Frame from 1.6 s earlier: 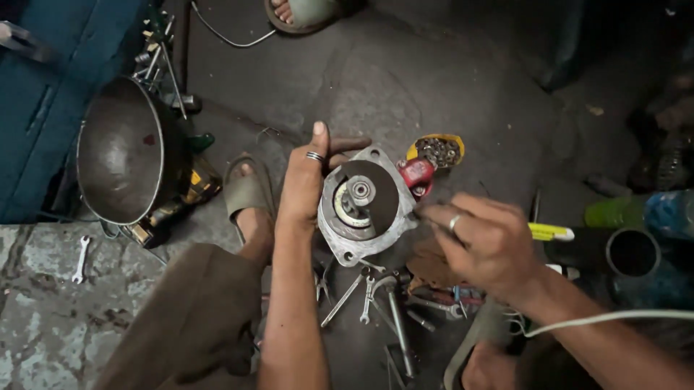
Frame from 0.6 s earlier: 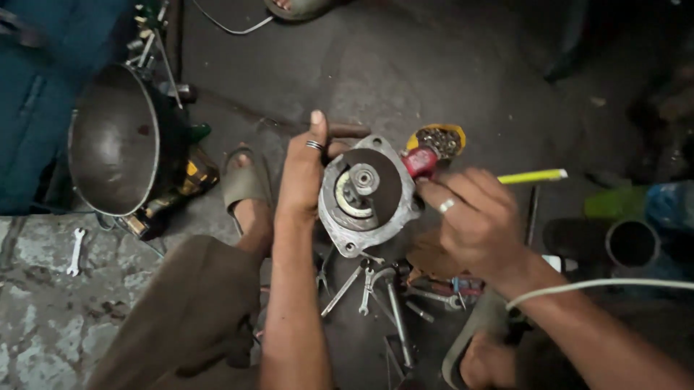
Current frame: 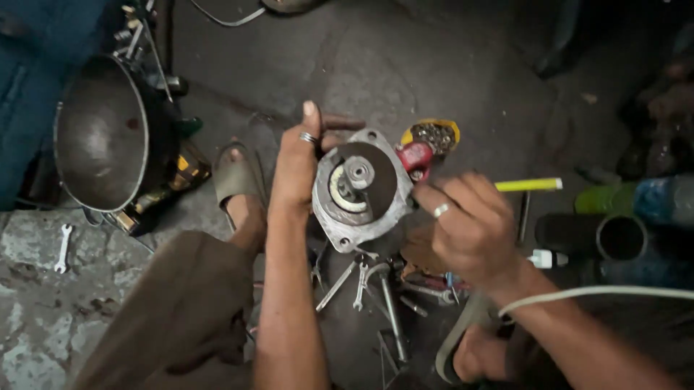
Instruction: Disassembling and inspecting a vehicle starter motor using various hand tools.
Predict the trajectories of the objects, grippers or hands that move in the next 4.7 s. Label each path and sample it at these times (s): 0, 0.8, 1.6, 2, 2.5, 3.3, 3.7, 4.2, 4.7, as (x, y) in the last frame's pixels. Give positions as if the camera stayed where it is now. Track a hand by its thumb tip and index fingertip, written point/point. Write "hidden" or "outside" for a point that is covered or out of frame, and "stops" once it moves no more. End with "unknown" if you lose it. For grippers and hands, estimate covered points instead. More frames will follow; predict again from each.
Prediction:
yellow utility knife: (503, 186) (504, 189) (509, 195) (506, 189) (510, 199) (517, 213) (521, 196) (519, 195) (516, 178)
right hand: (444, 208)/(421, 189) (442, 205)/(418, 182) (440, 207)/(417, 180) (435, 202)/(411, 178) (438, 202)/(416, 177) (439, 212)/(419, 185) (443, 198)/(426, 178) (447, 195)/(424, 170) (442, 190)/(422, 163)

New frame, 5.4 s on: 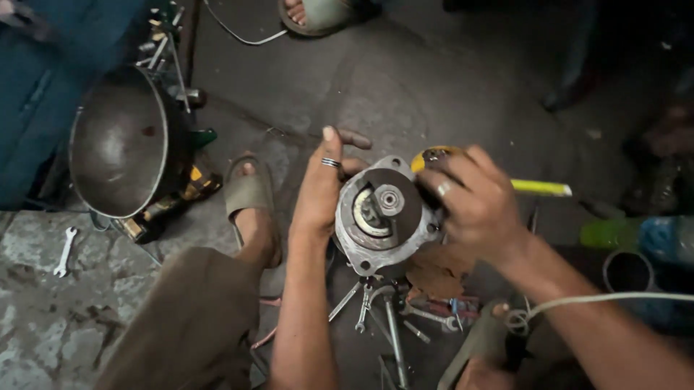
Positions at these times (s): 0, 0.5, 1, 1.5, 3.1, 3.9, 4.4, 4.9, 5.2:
starter motor with silver flange and red body: (385, 216) (382, 214) (391, 220) (381, 220) (378, 193) (409, 224) stops
yellow utility knife: (516, 185) (507, 182) (531, 192) (534, 199) (411, 314) (440, 385) outside hidden hidden
dark strip of sandpaper: hidden hidden hidden hidden hidden (439, 317) (433, 338) (484, 296) (476, 261)
left hand: (329, 129)/(367, 145) (325, 129)/(361, 141) (327, 131)/(362, 142) (319, 136)/(357, 144) (405, 93)/(405, 145) (426, 353)/(410, 302) (431, 348)/(428, 335) (488, 292)/(479, 278) (398, 257)/(380, 245)
right hand: (440, 193)/(426, 176) (424, 193)/(416, 171) (437, 196)/(426, 175) (471, 212)/(448, 197) (441, 339)/(430, 330) (434, 331)/(430, 324) (449, 350)/(434, 336) (474, 306)/(457, 289) (485, 287)/(477, 243)

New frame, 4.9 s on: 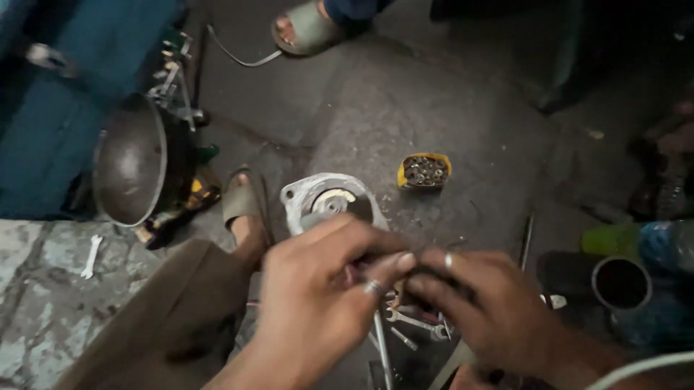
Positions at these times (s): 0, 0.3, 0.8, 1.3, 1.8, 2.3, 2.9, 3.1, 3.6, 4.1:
dark strip of sandpaper: (418, 271) (444, 249) (361, 236) (353, 231) (350, 230) (353, 229) (354, 227) stops
left hand: (403, 260)/(397, 247) (323, 228)/(310, 218) (307, 228)/(291, 210) (295, 226)/(285, 206) (289, 232)/(284, 209) (292, 235)/(283, 204) (291, 241)/(284, 214) (289, 242)/(283, 212) (294, 248)/(284, 224) (297, 241)/(279, 226)
right hand: (418, 284)/(408, 270) (449, 274)/(447, 233) (431, 240)/(433, 244) (420, 243)/(430, 241) (415, 251)/(416, 232) (418, 257)/(420, 241) (417, 257)/(423, 249) (412, 262)/(423, 257) (412, 266)/(413, 251) (411, 255)/(415, 240)

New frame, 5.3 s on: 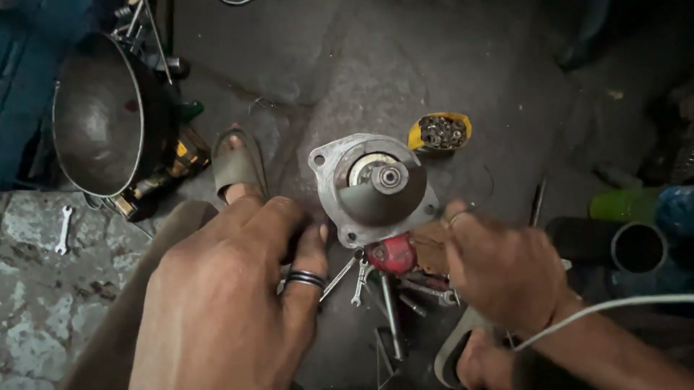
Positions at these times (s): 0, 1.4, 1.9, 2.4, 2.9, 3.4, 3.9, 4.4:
starter motor with silver flange and red body: (373, 194) (397, 187) (393, 187) (392, 189) (395, 192) (404, 189) (405, 192) (398, 193)
yellow utility knife: hidden (427, 270) (414, 289) (414, 294) (401, 288) (402, 280) (403, 290) (401, 263)
left hand: (313, 241)/(295, 230) (406, 234)/(400, 225) (401, 235)/(396, 234) (404, 246)/(399, 230) (398, 250)/(396, 236) (377, 228)/(376, 233) (316, 187)/(342, 209) (329, 193)/(348, 202)
right hand: (452, 247)/(454, 218) (428, 288)/(424, 234) (408, 312)/(410, 270) (415, 305)/(415, 263) (410, 307)/(411, 268) (406, 299)/(403, 258) (415, 302)/(407, 262) (422, 288)/(411, 245)

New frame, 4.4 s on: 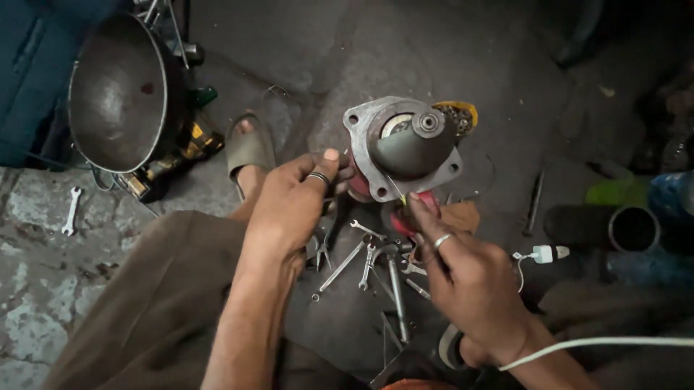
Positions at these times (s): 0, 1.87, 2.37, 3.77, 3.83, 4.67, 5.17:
starter motor with silver flange and red body: (400, 154) (368, 160) stops
yellow utility knife: (407, 206) (550, 303) (442, 192) (440, 201) (429, 206) (446, 188) (447, 185)
left hand: (334, 151)/(350, 165) (251, 287)/(257, 280) (256, 239)/(266, 243) (302, 232)/(281, 226) (303, 232)/(282, 226) (306, 226)/(290, 196) (309, 225)/(296, 191)
right hand: (422, 242)/(414, 196) (554, 272)/(532, 216) (438, 295)/(450, 214) (470, 266)/(456, 214) (477, 259)/(461, 208) (479, 249)/(452, 199) (476, 254)/(451, 191)

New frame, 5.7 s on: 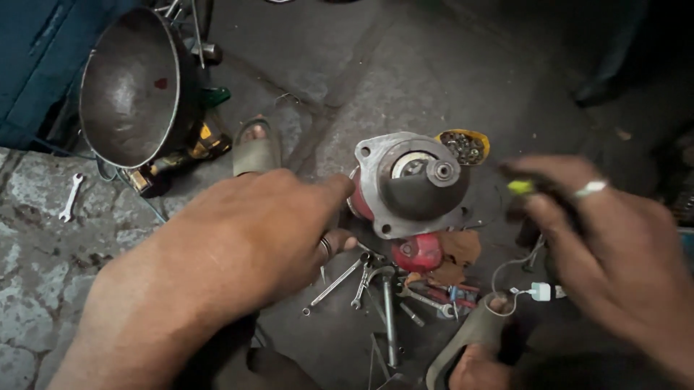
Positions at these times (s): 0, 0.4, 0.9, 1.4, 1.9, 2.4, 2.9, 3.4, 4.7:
yellow utility knife: (523, 187) (551, 193) (594, 203) (650, 215) (641, 199) (627, 199) (625, 195) (622, 207) (625, 235)
left hand: (351, 239)/(344, 189) (354, 242)/(345, 204) (346, 239)/(350, 193) (311, 229)/(347, 190) (316, 240)/(364, 181) (318, 230)/(361, 181) (320, 225)/(359, 182) (323, 222)/(356, 187) (325, 231)/(360, 185)
right hand: (534, 210)/(528, 173) (494, 191)/(486, 151) (494, 192)/(478, 161) (490, 174)/(481, 158) (482, 177)/(479, 158) (474, 183)/(480, 165) (481, 181)/(484, 161) (479, 188)/(483, 166) (478, 192)/(476, 171)

